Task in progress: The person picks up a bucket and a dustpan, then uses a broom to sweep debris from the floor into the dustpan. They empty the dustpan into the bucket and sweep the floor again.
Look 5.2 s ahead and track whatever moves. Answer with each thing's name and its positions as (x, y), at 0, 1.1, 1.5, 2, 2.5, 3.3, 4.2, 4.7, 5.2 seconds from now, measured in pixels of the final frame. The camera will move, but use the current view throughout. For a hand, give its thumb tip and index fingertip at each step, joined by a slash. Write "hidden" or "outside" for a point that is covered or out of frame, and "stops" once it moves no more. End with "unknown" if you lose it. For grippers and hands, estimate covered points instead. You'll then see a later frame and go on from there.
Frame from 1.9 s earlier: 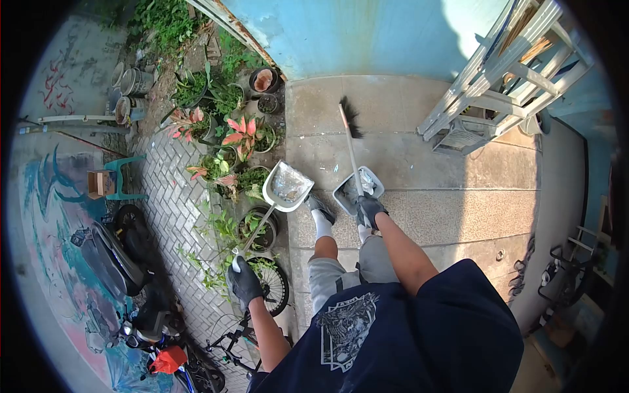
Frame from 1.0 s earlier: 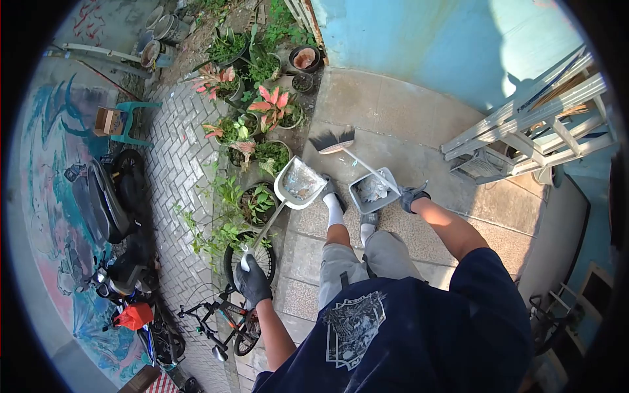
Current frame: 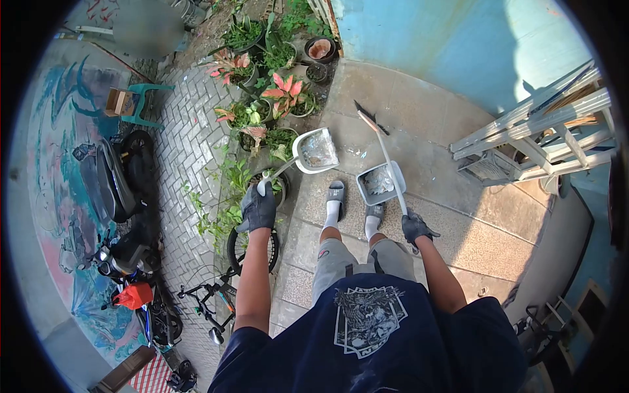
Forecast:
white long-handled dustpan: (316, 151) (295, 127) (295, 127) (297, 127) (299, 125) (300, 123) (319, 153) (328, 211) (337, 207)
broom with black bristles: (379, 138) (357, 145) (316, 138) (351, 137) (356, 127) (331, 140) (373, 94) (370, 135) (348, 133)
left hand: (269, 184)/(263, 188) (277, 125)/(269, 126) (279, 125)/(271, 126) (284, 124)/(274, 123) (282, 122)/(273, 123) (285, 121)/(275, 121) (282, 221)/(283, 232) (313, 291)/(323, 299) (321, 292)/(334, 299)
right hand: (406, 216)/(406, 209) (347, 209)/(343, 216) (323, 201)/(320, 203) (339, 202)/(337, 204) (343, 209)/(341, 208) (328, 205)/(326, 205) (413, 159)/(414, 154) (438, 162)/(437, 160) (400, 144)/(409, 149)

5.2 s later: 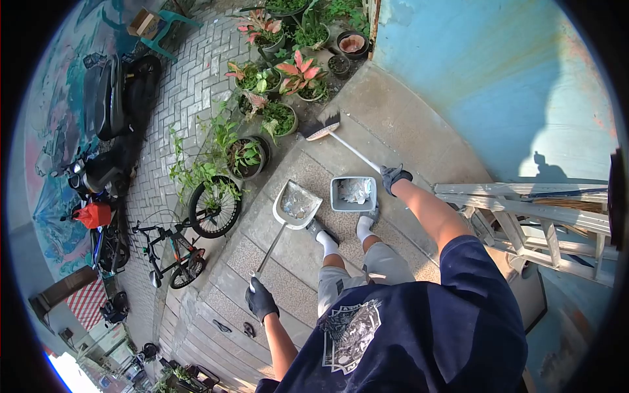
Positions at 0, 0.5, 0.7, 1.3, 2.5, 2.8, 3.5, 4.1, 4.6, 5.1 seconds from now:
white long-handled dustpan: (296, 205) (309, 179) (312, 170) (313, 175) (299, 205) (300, 201) (290, 148) (272, 151) stops
broom with black bristles: (337, 138) (360, 111) (358, 129) (359, 151) (332, 141) (360, 156) (364, 149) (291, 156) (339, 140) (292, 160)
left hand: (253, 278)/(263, 288) (251, 237)/(250, 247) (252, 236)/(252, 246) (260, 225)/(258, 233) (255, 265)/(261, 275) (253, 253)/(255, 264) (267, 142)/(261, 150) (246, 141)/(242, 148) (241, 147)/(238, 154) (243, 148)/(239, 153)
right hand: (383, 168)/(390, 176) (406, 171)/(406, 168) (403, 174)/(401, 177) (409, 197)/(410, 195) (386, 162)/(388, 164) (431, 195)/(429, 191) (367, 217)/(369, 216) (308, 216)/(306, 227) (334, 212)/(339, 211) (313, 235)/(309, 239)

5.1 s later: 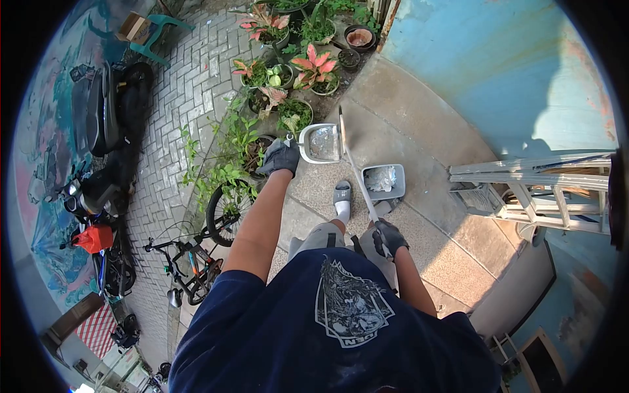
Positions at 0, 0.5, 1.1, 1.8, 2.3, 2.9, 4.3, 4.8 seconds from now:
white long-handled dustpan: (319, 143) (320, 145) (323, 147) (313, 159) (310, 160) (310, 167) (306, 187) (320, 226)
broom with black bristles: (347, 149) (338, 152) (353, 149) (367, 140) (342, 144) (330, 173) (330, 188) (363, 200)
left hand: (291, 140)/(283, 146) (294, 144)/(286, 152) (293, 148)/(286, 155) (277, 166)/(271, 173) (274, 168)/(269, 177) (273, 175)/(266, 184) (270, 200)/(266, 208) (263, 255)/(259, 256)
right hand: (377, 222)/(373, 227) (362, 218)/(358, 224) (362, 214)/(361, 217) (367, 210)/(369, 212) (366, 228)/(362, 229) (365, 241)/(361, 244) (351, 237)/(353, 237) (399, 295)/(395, 284)

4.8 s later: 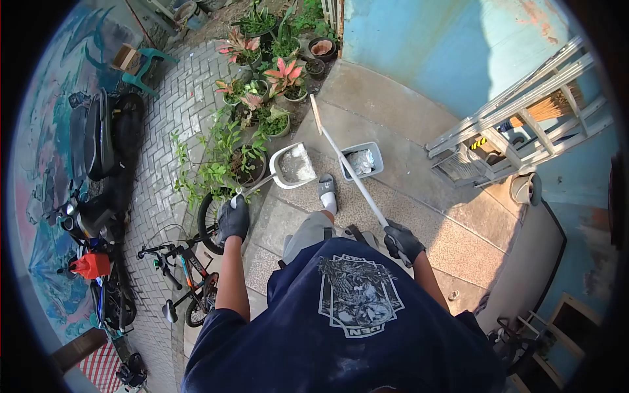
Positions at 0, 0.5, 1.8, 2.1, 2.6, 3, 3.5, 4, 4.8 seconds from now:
white long-handled dustpan: (292, 166) (374, 193) (385, 175) (380, 176) (380, 176) (384, 179) (396, 162) (412, 179) (354, 182)
broom with black bristles: (325, 134) (421, 236) (407, 264) (406, 264) (405, 264) (404, 265) (405, 268) (449, 208) (412, 231)
left hand: (240, 196)/(237, 206) (280, 240)/(265, 233) (317, 272)/(308, 266) (313, 272)/(304, 263) (311, 270)/(304, 264) (315, 271)/(307, 266) (305, 275)/(297, 269) (309, 303)/(304, 300) (290, 330)/(274, 312)
right hand: (388, 228)/(381, 221) (409, 312)/(408, 306) (394, 321)/(390, 323) (392, 320)/(388, 323) (392, 320)/(387, 323) (391, 321)/(386, 324) (393, 323)/(389, 328) (436, 283)/(440, 271) (419, 305)/(420, 299)

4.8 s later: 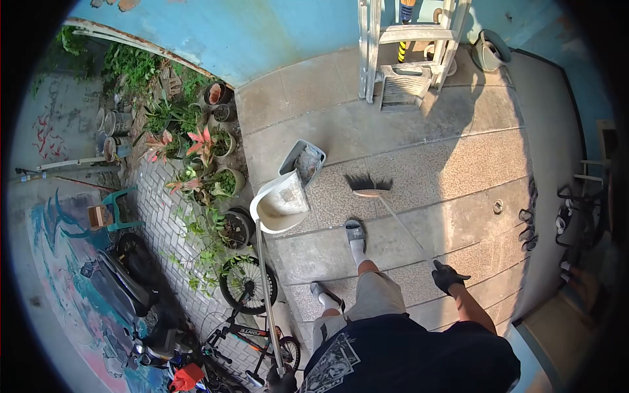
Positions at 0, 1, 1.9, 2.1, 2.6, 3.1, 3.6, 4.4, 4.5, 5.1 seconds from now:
white long-handled dustpan: (279, 204) (369, 198) (372, 179) (369, 180) (353, 192) (336, 215) (337, 222) (312, 243) (307, 243) (302, 246)
broom with black bristles: (381, 199) (476, 150) (446, 147) (439, 151) (395, 145) (385, 216) (380, 215) (360, 227) (323, 248) (361, 219)
left hand: (294, 366)/(279, 355) (335, 270)/(333, 271) (336, 230)/(331, 222) (332, 232)/(327, 224) (319, 249)/(319, 243) (298, 262)/(299, 260) (313, 230)/(313, 234) (292, 253)/(291, 258) (295, 252)/(296, 257) (276, 261)/(277, 267)
right hand: (436, 271)/(437, 262) (464, 219)/(461, 218) (437, 233)/(441, 227) (424, 228)/(429, 222) (415, 234)/(419, 227) (410, 307)/(412, 299) (360, 286)/(356, 287) (345, 293)/(344, 291) (327, 308)/(324, 311) (345, 281)/(349, 277)

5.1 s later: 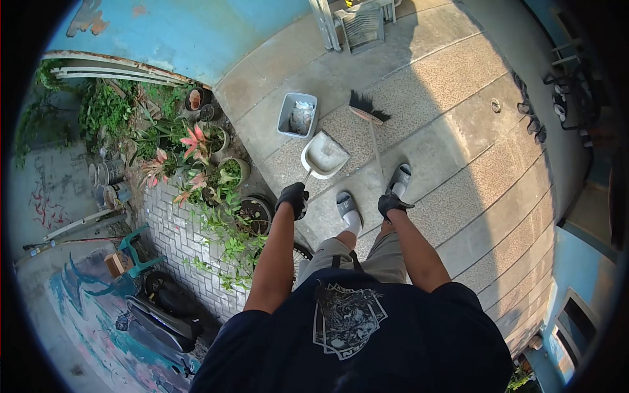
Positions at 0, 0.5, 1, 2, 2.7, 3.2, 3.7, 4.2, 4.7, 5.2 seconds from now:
white long-handled dustpan: (323, 156) (316, 158) (308, 171) (304, 184) (302, 199) (272, 200) (272, 201) (287, 207) (299, 205) (275, 208)
broom with black bristles: (371, 126) (362, 135) (331, 175) (334, 155) (338, 163) (338, 160) (298, 196) (362, 189) (370, 189) (365, 173)
left hand: (302, 185)/(305, 191) (304, 186)/(308, 190) (286, 203)/(288, 209) (278, 218)/(280, 224) (275, 232)/(276, 237) (250, 234)/(254, 239) (251, 230)/(254, 234) (265, 244)/(267, 248) (274, 241)/(277, 250) (262, 249)/(266, 256)
right hand: (383, 197)/(385, 193) (413, 234)/(408, 234) (362, 240)/(360, 249) (388, 232)/(385, 241) (387, 239)/(386, 242) (361, 229)/(367, 227) (372, 248)/(372, 241) (388, 244)/(403, 241) (398, 225)/(402, 232) (406, 220)/(406, 225)

